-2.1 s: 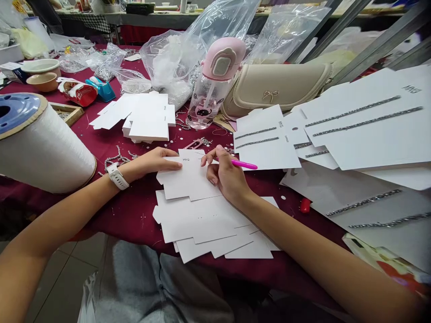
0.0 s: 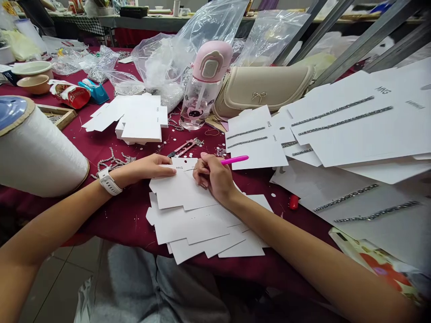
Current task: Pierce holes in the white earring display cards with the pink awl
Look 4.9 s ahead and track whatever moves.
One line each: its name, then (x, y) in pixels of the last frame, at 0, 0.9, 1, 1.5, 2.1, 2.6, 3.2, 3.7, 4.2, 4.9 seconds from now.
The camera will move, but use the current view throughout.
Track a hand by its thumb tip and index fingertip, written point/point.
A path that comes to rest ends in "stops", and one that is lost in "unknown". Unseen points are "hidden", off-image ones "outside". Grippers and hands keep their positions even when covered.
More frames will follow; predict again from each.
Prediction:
pink awl: (224, 162) (236, 160) (236, 160) (242, 162) (226, 164) (223, 166) (225, 165) (231, 164) (226, 165) (238, 157)
white die-cut display card: (185, 184) (185, 184) (184, 184) (185, 183) (181, 171) stops
left hand: (181, 173)/(177, 175) (180, 175)/(177, 174) (180, 175)/(177, 174) (180, 175)/(180, 172) (171, 163)/(167, 164) (171, 163)/(169, 164) (171, 161)/(170, 162) (170, 163)/(167, 165) (171, 163)/(168, 164) (171, 161)/(166, 162)
right hand: (201, 154)/(207, 174) (212, 157)/(222, 169) (213, 156)/(222, 169) (217, 155)/(224, 171) (201, 160)/(211, 177) (199, 162)/(209, 179) (198, 161)/(209, 178) (207, 160)/(217, 177) (201, 159)/(211, 177) (214, 153)/(225, 170)

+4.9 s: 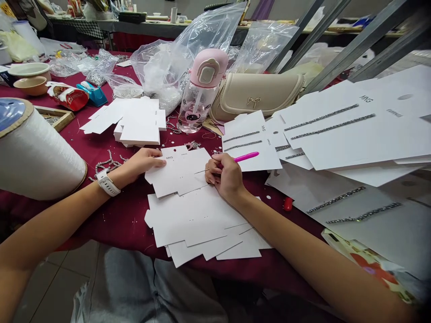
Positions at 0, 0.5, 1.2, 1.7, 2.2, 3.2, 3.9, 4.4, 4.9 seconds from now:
pink awl: (235, 160) (230, 162) (233, 162) (252, 159) (227, 158) (191, 155) (236, 156) (247, 152) (222, 165)
white die-cut display card: (179, 171) (178, 171) (178, 171) (179, 171) (200, 191) (200, 201) (200, 201) (200, 201) (199, 211)
pink thread snips: (182, 151) (182, 151) (182, 151) (182, 151) (182, 151) (180, 135) (216, 140) (224, 137) (200, 163)
left hand: (169, 163)/(164, 164) (169, 163)/(166, 164) (168, 163)/(165, 165) (169, 162)/(167, 164) (180, 172)/(169, 183) (150, 164)/(163, 162) (175, 167)/(174, 163) (190, 173)/(193, 167) (175, 163)/(171, 158)
right hand: (211, 156)/(222, 173) (207, 159)/(218, 174) (211, 159)/(220, 173) (225, 151)/(233, 169) unknown

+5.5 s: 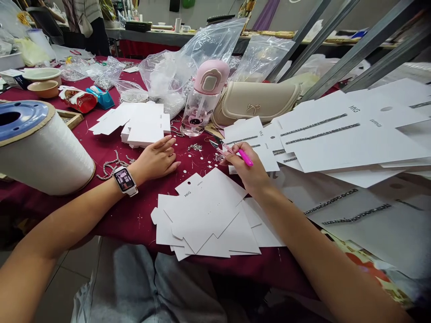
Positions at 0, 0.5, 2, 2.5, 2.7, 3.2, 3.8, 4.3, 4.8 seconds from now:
pink awl: (243, 155) (223, 161) (218, 163) (242, 157) (260, 160) (257, 162) (289, 165) (309, 165) (246, 168)
white die-cut display card: (146, 122) (146, 122) (141, 68) (195, 146) (206, 142) (204, 147) (224, 137) (228, 140) (215, 204)
stack of white cards: (145, 129) (145, 129) (145, 129) (145, 129) (145, 129) (145, 126) (156, 117) (152, 127) (152, 127)
left hand: (180, 164)/(178, 156) (154, 128)/(158, 113) (138, 110)/(142, 81) (180, 173)/(207, 174) (168, 137)/(166, 120) (137, 134)/(135, 144) (152, 127)/(155, 129) (160, 134)/(165, 146) (197, 162)/(196, 168)
right hand: (223, 153)/(235, 154) (225, 158)/(222, 156) (212, 163)/(216, 160) (218, 148)/(226, 156) (227, 150)/(241, 158) (227, 153)/(242, 160) (247, 147)/(262, 156) (258, 146)/(272, 156) (224, 177)/(235, 173)

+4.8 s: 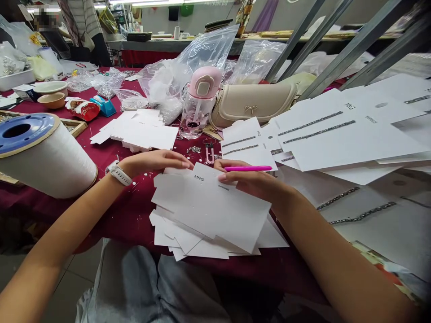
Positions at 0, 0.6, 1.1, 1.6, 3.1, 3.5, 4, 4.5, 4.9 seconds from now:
pink awl: (239, 169) (228, 174) (227, 173) (233, 167) (224, 176) (226, 174) (226, 175) (224, 175) (215, 177)
white die-cut display card: (210, 205) (204, 203) (206, 205) (203, 199) (193, 191) stops
left hand: (190, 164)/(192, 169) (190, 179)/(194, 180) (190, 180)/(195, 181) (189, 175)/(190, 176) (182, 173)/(183, 172) stops
right hand: (217, 178)/(229, 174) (207, 179)/(215, 187) (206, 179)/(205, 183) (210, 170)/(212, 178) (201, 165)/(208, 185) (204, 164)/(213, 183) (202, 165)/(210, 184) (201, 165)/(209, 183) (192, 166)/(202, 187)

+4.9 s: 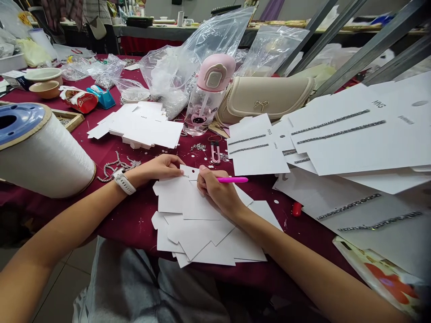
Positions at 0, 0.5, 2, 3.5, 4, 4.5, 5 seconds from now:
pink awl: (224, 179) (251, 175) (242, 181) (228, 180) (244, 174) (233, 178) (250, 176)
white die-cut display card: (197, 193) (198, 190) (194, 179) (191, 182) stops
left hand: (185, 173)/(187, 172) (184, 171)/(185, 169) (182, 163)/(181, 158) (179, 167)/(181, 162) (177, 166)/(178, 162) stops
right hand: (198, 166)/(208, 189) (223, 164)/(233, 182) (211, 166)/(221, 192) (201, 168)/(212, 194) (213, 166)/(226, 187) (206, 168)/(216, 190) (219, 164)/(230, 186)

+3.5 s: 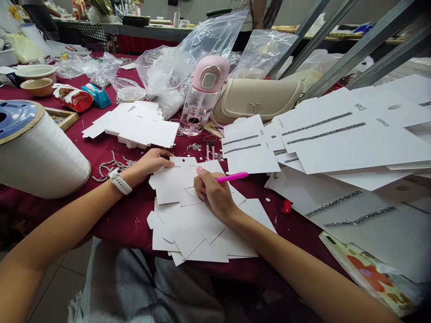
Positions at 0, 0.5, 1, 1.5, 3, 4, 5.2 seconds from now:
pink awl: (222, 179) (238, 173) (228, 177) (244, 175) (283, 165) (263, 169) (300, 157)
white die-cut display card: (187, 181) (187, 181) (187, 181) (186, 179) (205, 208) stops
white die-cut display card: (98, 127) (98, 127) (98, 127) (98, 127) (98, 127) (98, 125) (234, 135)
left hand: (175, 166)/(177, 162) (173, 166)/(175, 161) (173, 166)/(176, 160) (171, 166)/(173, 160) (188, 174)/(189, 172) (106, 137)/(107, 121) (178, 167)/(198, 135)
right hand: (197, 167)/(207, 193) (208, 165)/(221, 186) (201, 167)/(211, 189) (214, 164)/(224, 185) (245, 148)/(256, 177) (228, 152)/(240, 182) unknown

